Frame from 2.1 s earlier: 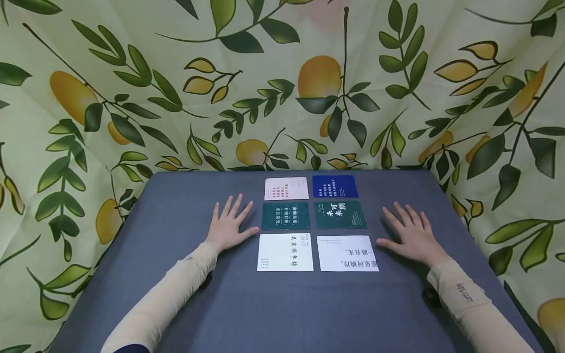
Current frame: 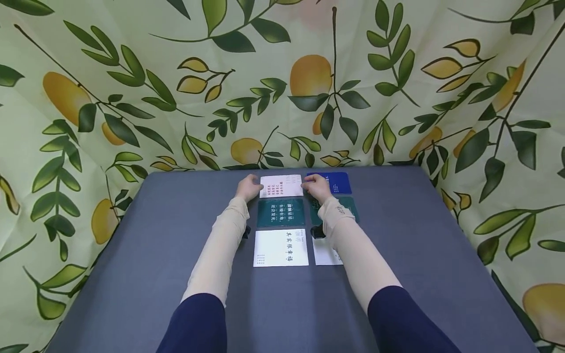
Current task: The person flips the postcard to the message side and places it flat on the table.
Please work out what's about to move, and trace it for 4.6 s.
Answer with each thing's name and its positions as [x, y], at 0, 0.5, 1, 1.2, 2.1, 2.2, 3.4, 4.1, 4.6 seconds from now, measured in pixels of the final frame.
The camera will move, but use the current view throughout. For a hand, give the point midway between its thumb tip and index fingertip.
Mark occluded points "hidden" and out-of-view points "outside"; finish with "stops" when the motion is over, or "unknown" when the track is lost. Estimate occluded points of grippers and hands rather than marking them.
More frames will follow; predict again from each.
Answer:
pink postcard with red text: [281, 186] [280, 186] [280, 186] [281, 182] [284, 174] [283, 174] [282, 186] stops
left hand: [263, 181] [260, 184] [259, 185] [261, 182] [267, 173] [266, 172] [264, 193] [264, 195] [267, 190]

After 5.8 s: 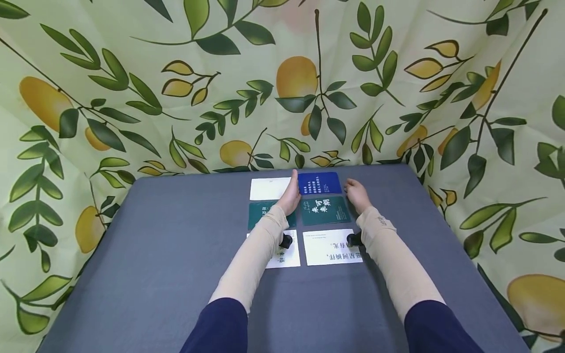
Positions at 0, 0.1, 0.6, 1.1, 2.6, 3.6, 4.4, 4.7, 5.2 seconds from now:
left hand: [298, 173] [299, 174] [296, 175] [301, 174] [311, 185] [307, 195] [306, 198] [305, 192] [298, 189]
right hand: [351, 182] [351, 183] [352, 185] [353, 183] [347, 180] [343, 189] [341, 192] [342, 187] [324, 181]

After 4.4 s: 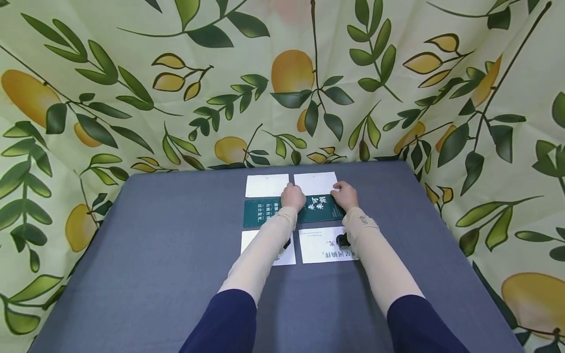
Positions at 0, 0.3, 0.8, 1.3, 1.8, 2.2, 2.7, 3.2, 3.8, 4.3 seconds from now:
teal postcard with small text: [266, 211] [266, 211] [266, 211] [266, 211] [266, 213] [264, 215] [266, 206] [265, 199] stops
left hand: [302, 195] [302, 189] [294, 187] [273, 199] [257, 212] [250, 212] [247, 204] [245, 196] [247, 198] [245, 206]
right hand: [338, 189] [339, 184] [320, 179] [297, 190] [292, 204] [290, 206] [294, 200] [293, 194] [295, 195] [293, 201]

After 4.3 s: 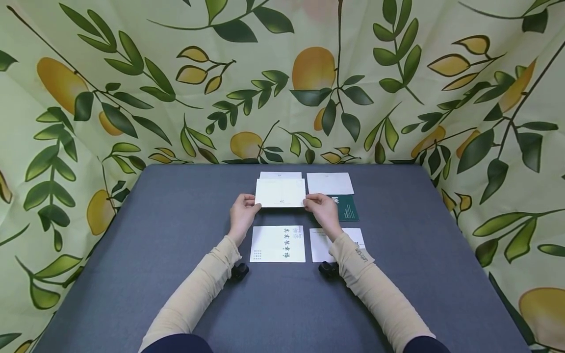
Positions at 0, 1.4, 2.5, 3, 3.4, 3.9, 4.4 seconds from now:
teal postcard with small text: [281, 193] [279, 209] stops
left hand: [259, 201] [261, 213] [302, 199] [318, 204] [315, 203] [313, 202] [314, 196]
right hand: [307, 200] [302, 212] [339, 198] [358, 205] [360, 209] [362, 203] [366, 195]

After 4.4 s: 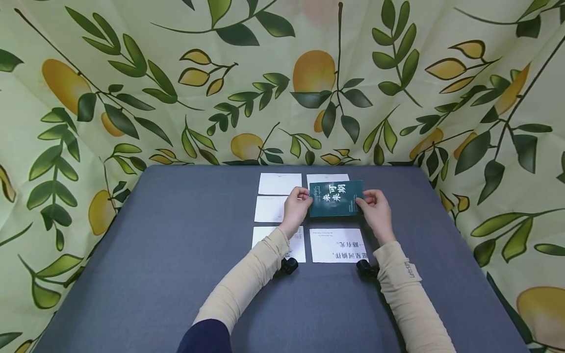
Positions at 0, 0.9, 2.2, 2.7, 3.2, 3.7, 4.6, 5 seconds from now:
green postcard with large characters: [336, 198] [339, 195] [336, 212] stops
white postcard with a calligraphy column: [287, 246] [287, 246] [287, 246] [287, 246] [287, 246] [287, 246] [275, 245] [273, 245]
left hand: [314, 197] [317, 196] [318, 219] [319, 217] [320, 215] [306, 198] [258, 241] [257, 242]
right hand: [365, 196] [376, 193] [363, 210] [362, 209] [363, 207] [346, 201] [304, 240] [300, 244]

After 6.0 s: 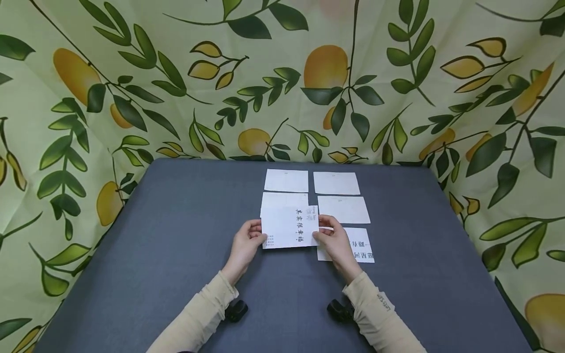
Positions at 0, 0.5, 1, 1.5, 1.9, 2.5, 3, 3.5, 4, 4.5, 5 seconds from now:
white postcard with a calligraphy column: [290, 227] [294, 224] [292, 225] [286, 236] [285, 239] stops
lavender-white postcard with two text lines: [347, 244] [347, 244] [347, 244] [347, 244] [347, 244] [347, 244] [347, 244] [347, 244] [345, 244] [346, 242] [349, 233]
left hand: [266, 231] [268, 227] [266, 225] [268, 234] [267, 238] [269, 237] [281, 231] [316, 234] [332, 243] [326, 237] [324, 234]
right hand: [318, 227] [324, 222] [324, 223] [312, 237] [309, 240] [308, 240] [314, 236] [356, 236] [369, 241] [375, 243] [380, 233]

